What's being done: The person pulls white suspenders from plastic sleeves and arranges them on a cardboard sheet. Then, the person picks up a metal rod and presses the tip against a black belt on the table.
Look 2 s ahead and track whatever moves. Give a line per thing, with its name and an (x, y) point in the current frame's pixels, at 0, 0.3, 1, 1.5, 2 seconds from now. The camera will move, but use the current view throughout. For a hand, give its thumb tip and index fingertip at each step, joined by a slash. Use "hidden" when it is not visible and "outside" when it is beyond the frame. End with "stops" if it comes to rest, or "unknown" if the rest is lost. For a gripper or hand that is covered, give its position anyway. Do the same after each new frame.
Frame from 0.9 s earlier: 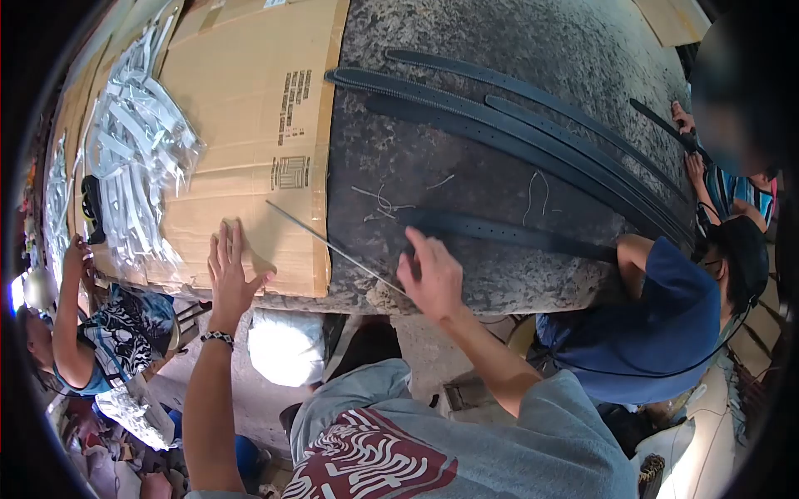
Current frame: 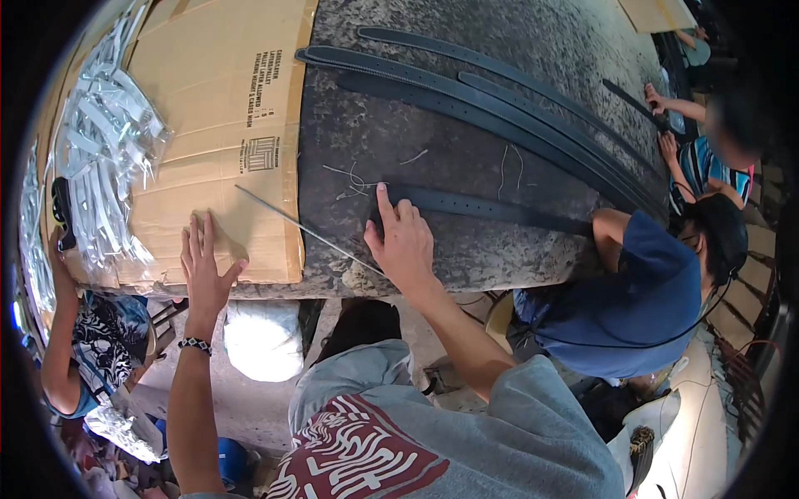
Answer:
left hand: (243, 262)/(208, 216) (244, 262)/(216, 220) stops
right hand: (371, 227)/(389, 187) (374, 226)/(394, 187) (375, 236)/(389, 189) (381, 224)/(405, 182) (383, 222)/(400, 183)

